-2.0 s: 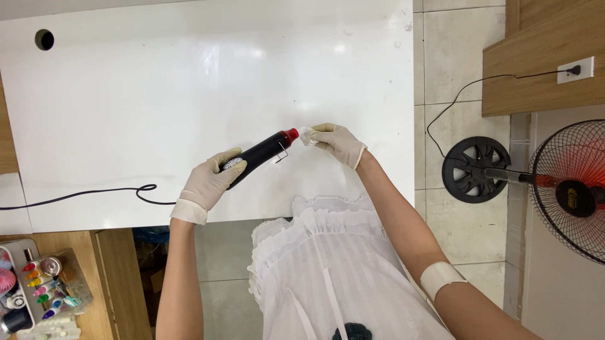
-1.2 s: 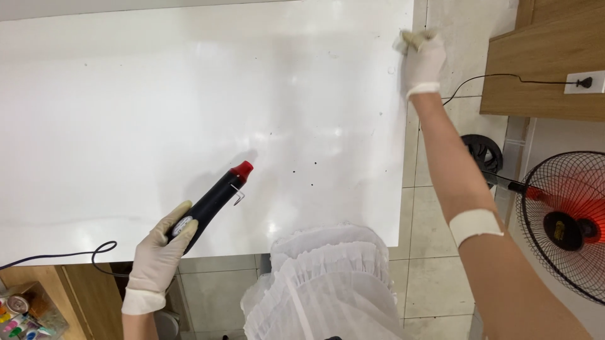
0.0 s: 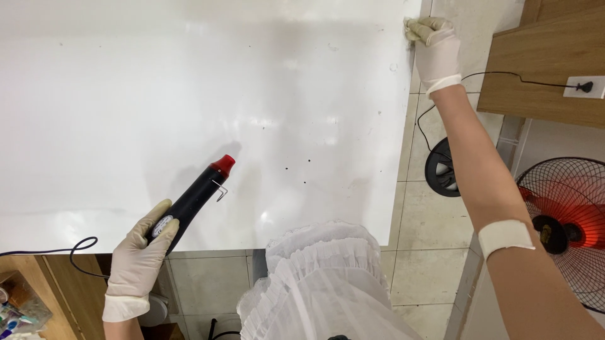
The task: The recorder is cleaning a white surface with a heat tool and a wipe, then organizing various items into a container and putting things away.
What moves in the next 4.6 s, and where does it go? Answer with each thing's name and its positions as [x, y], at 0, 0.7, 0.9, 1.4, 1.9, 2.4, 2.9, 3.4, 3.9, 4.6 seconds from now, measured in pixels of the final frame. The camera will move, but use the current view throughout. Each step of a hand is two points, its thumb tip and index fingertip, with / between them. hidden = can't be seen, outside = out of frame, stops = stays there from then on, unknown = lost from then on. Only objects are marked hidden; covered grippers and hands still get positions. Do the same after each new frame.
black heat gun with red nozzle: [191, 202] [195, 201] [194, 205] [196, 202] [192, 200] [188, 201] [182, 212] [188, 210] [187, 222] [192, 220]
small crumpled white wipe: [409, 28] [409, 10] [403, 47] [409, 64] [406, 42] [336, 32] outside [324, 107] [267, 150] [255, 168]
left hand: [174, 225]/[168, 208] [178, 224]/[170, 207] [176, 227]/[170, 210] [177, 226]/[170, 208] [176, 225]/[170, 208] [171, 229]/[165, 212] [166, 238]/[159, 221] [174, 236]/[168, 213] [174, 245]/[170, 220] [179, 244]/[174, 219]
right hand: [413, 26]/[409, 24] [411, 17]/[406, 18] [407, 46]/[404, 44] [412, 59]/[409, 54] [411, 43]/[403, 39] [345, 39]/[340, 32] outside [330, 111]/[327, 103] [274, 153]/[267, 145] [253, 168]/[251, 162]

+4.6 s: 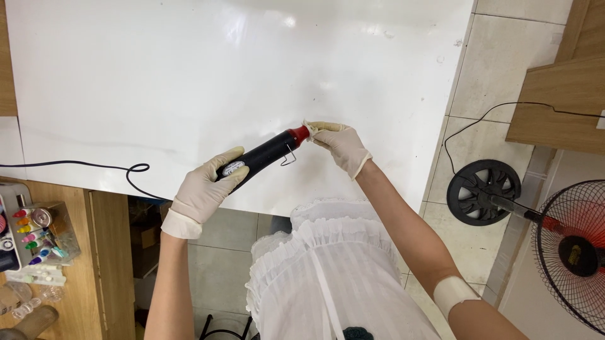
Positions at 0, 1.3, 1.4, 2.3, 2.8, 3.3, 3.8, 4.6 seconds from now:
black heat gun with red nozzle: [259, 156] [246, 158] [245, 158] [247, 156] [239, 154] [224, 172] [201, 175] [120, 206]
small crumpled white wipe: [311, 131] [470, 31] [475, 21] [410, 57] [438, 72] [427, 66] [395, 201] [342, 200]
left hand: [247, 171]/[241, 154] [231, 172]/[227, 158] [229, 174]/[225, 159] [230, 172]/[225, 160] [223, 169]/[218, 155] [207, 189]/[202, 172] [178, 195]/[191, 185] [95, 224]/[123, 208]
right hand: [311, 130]/[308, 126] [469, 37]/[469, 25] [476, 30]/[474, 17] [421, 69]/[412, 57] [448, 82]/[437, 73] [425, 77]/[418, 73] [392, 207]/[387, 201] [342, 198]/[346, 192]

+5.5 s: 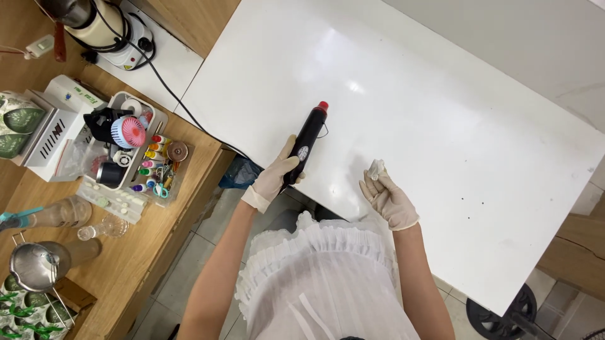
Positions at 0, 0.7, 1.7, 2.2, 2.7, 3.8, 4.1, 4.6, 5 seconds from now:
black heat gun with red nozzle: [307, 140] [290, 107] [251, 50] [233, 52] [239, 37] [231, 33] [237, 25] stops
small crumpled white wipe: [376, 169] [339, 151] hidden hidden hidden hidden hidden hidden hidden
clear box of colored bottles and craft tools: [162, 168] [162, 168] [162, 168] [162, 168] [162, 168] [162, 168] [162, 168] [194, 149] [200, 152]
left hand: [297, 161]/[296, 138] [275, 117]/[283, 100] [224, 61]/[234, 45] [212, 69]/[218, 51] [225, 60]/[212, 33] [225, 62]/[206, 32] [195, 76]/[193, 65] [187, 180]/[191, 183] [201, 185]/[200, 190]
right hand: [381, 177]/[377, 165] [341, 158]/[340, 149] [289, 194]/[284, 186] [286, 169]/[280, 172] [348, 221]/[339, 218] [332, 175]/[330, 174] [240, 124]/[240, 124] [195, 112]/[204, 112] [207, 120]/[211, 122]

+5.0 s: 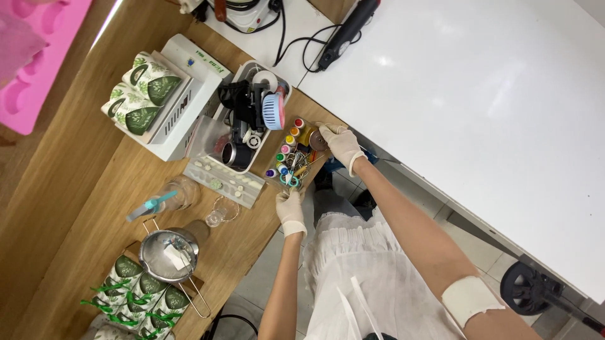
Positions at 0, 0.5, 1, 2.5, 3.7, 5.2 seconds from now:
clear box of colored bottles and craft tools: [297, 154] [389, 163] [550, 208] outside outside outside
white basket with mini fan and gadgets: [248, 117] [248, 117] [248, 117] [248, 117] [248, 117] [301, 90]
left hand: [294, 187]/[292, 191] [361, 185]/[355, 184] [517, 205]/[504, 206] outside outside [276, 129]/[280, 129]
right hand: [323, 128]/[320, 127] [443, 164]/[427, 162] [600, 239]/[568, 226] outside [602, 187]/[560, 175] [337, 54]/[339, 46]

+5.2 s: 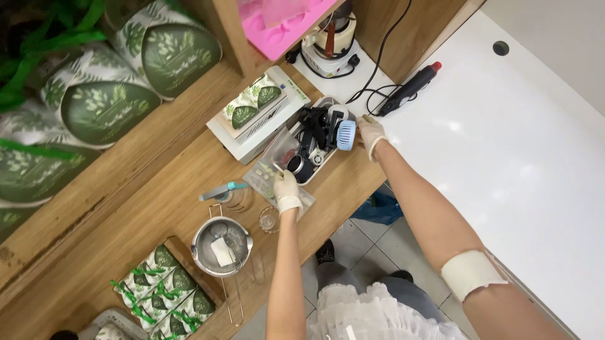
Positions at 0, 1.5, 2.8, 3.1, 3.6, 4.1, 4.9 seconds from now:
white basket with mini fan and gadgets: [319, 142] outside outside outside outside outside outside
left hand: [286, 170]/[289, 171] [498, 273]/[484, 272] outside outside outside outside outside
right hand: [359, 119]/[362, 114] [595, 334]/[591, 321] outside outside outside outside outside

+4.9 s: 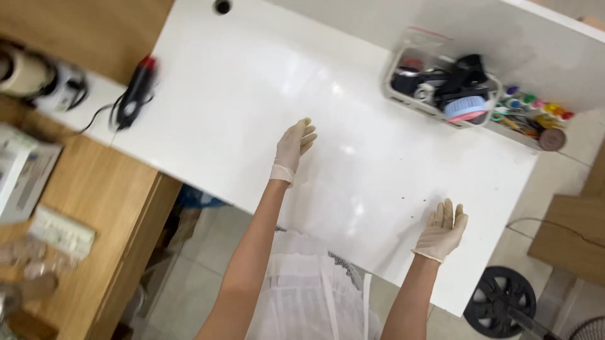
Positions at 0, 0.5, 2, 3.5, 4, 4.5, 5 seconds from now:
white machine with leaf-print gift boxes on top: [21, 175] [21, 175] [21, 175] [7, 165] [40, 169] [56, 184] [101, 203]
left hand: [300, 125]/[308, 124] [190, 252]/[200, 244] [54, 295]/[74, 287] outside outside outside [4, 201]/[28, 201]
right hand: [470, 219]/[462, 206] [367, 198]/[358, 185] [54, 207]/[60, 206] outside outside/[7, 131] outside/[46, 181] [72, 200]/[103, 210]

